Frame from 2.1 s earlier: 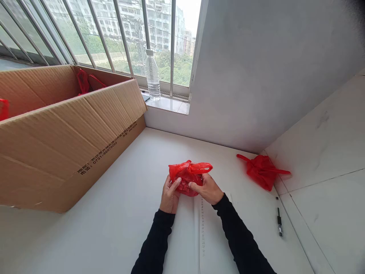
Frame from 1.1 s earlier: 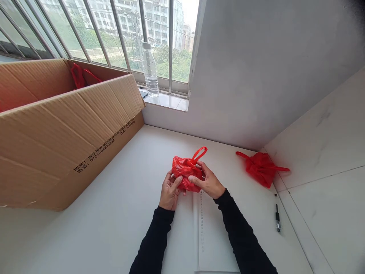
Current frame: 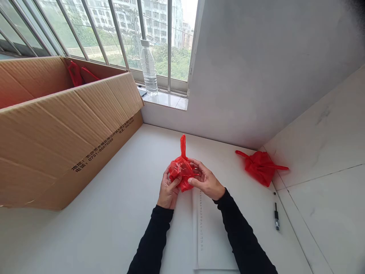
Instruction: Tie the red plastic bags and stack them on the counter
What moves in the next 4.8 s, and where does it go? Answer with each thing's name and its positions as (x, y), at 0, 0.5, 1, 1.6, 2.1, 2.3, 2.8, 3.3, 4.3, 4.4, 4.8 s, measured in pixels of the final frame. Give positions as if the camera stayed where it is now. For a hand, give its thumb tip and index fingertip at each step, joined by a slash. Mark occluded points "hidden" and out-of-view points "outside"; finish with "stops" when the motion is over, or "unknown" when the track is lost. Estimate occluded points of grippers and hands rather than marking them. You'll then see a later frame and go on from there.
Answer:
small red plastic bag: (182, 173) (182, 174) (179, 172) (180, 173) (179, 182) (179, 182) (162, 197) (158, 194) (144, 133) stops
small red plastic bag: (260, 167) (260, 167) (260, 167) (260, 167) (260, 167) (260, 167) (260, 167) (260, 167) (257, 157) (252, 155) (183, 189)
left hand: (181, 175)/(172, 163) (183, 177)/(179, 163) (181, 179)/(179, 167) (178, 176)/(176, 164) (172, 177)/(172, 162) (168, 173)/(173, 165) (158, 179)/(148, 169) (171, 208)/(169, 189) (163, 163)/(151, 148) (174, 172)/(162, 157) (171, 184)/(180, 184)
right hand: (189, 180)/(188, 160) (189, 173)/(187, 162) (192, 171)/(190, 163) (195, 174)/(191, 160) (193, 173)/(191, 161) (189, 174)/(188, 166) (168, 189)/(167, 175) (188, 171)/(187, 160) (261, 161)/(256, 159) (256, 159)/(251, 157) (196, 206)/(188, 195)

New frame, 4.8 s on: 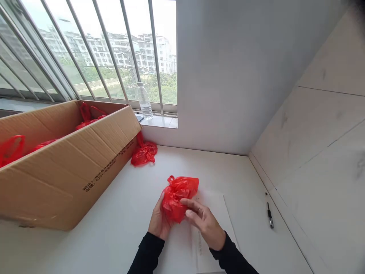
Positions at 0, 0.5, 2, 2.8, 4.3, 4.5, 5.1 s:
small red plastic bag: (179, 197) (177, 197) (181, 209) (178, 202) (173, 196) stops
left hand: (169, 194)/(177, 193) (162, 195)/(170, 186) (178, 204)/(178, 194) (173, 199)/(173, 193) (171, 197)/(161, 186) (170, 197)/(161, 184) (162, 195)/(161, 186)
right hand: (188, 208)/(183, 201) (184, 184)/(184, 180) (182, 188)/(180, 190) (182, 191)/(181, 183) (185, 188)/(186, 191) (189, 183)/(188, 185) (187, 189)/(185, 181)

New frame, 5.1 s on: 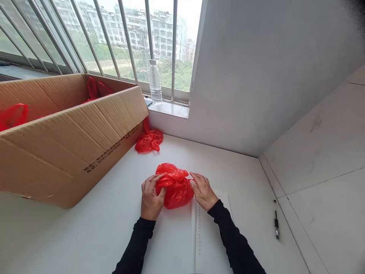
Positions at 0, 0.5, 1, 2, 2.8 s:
small red plastic bag: (175, 186) (171, 191) (170, 192) (173, 189) (168, 198)
left hand: (165, 185)/(164, 176) (153, 179)/(161, 174) (159, 180)/(159, 179) (139, 171)/(139, 182) (163, 193)/(164, 190)
right hand: (192, 183)/(189, 174) (191, 188)/(189, 189) (186, 193)/(184, 176) (206, 173)/(202, 181) (188, 182)/(181, 177)

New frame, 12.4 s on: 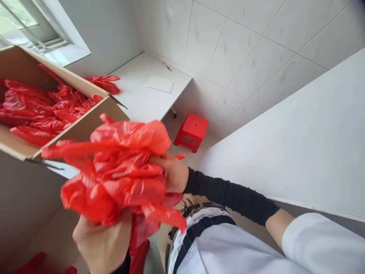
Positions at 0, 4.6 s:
bunch of red plastic bags: (121, 174) (140, 61)
right hand: (146, 189)/(141, 169) (170, 78)/(171, 81)

